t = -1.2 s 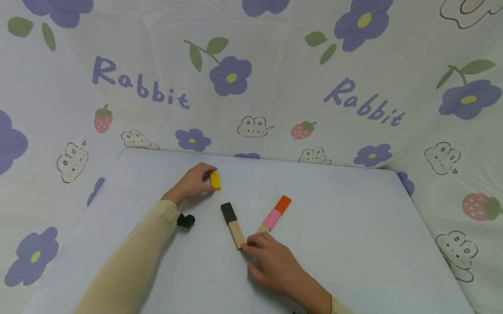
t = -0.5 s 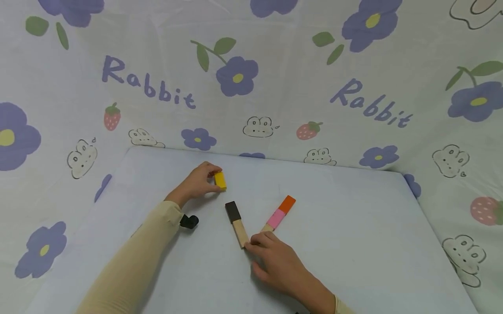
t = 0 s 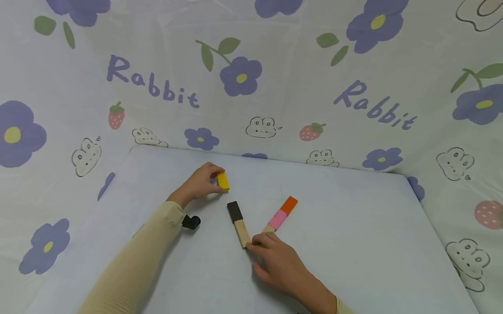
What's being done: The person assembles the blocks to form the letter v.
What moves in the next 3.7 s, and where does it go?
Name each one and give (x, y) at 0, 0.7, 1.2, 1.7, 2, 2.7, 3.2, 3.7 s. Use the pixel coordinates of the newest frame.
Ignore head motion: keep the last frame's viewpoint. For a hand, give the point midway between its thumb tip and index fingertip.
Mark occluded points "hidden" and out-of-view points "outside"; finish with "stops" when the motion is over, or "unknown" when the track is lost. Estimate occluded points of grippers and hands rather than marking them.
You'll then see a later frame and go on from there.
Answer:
yellow block: (223, 181) (224, 181) (224, 182) (226, 184) (227, 186) (228, 190) stops
left hand: (231, 178) (231, 179) (232, 180) (234, 181) (234, 183) (236, 187) stops

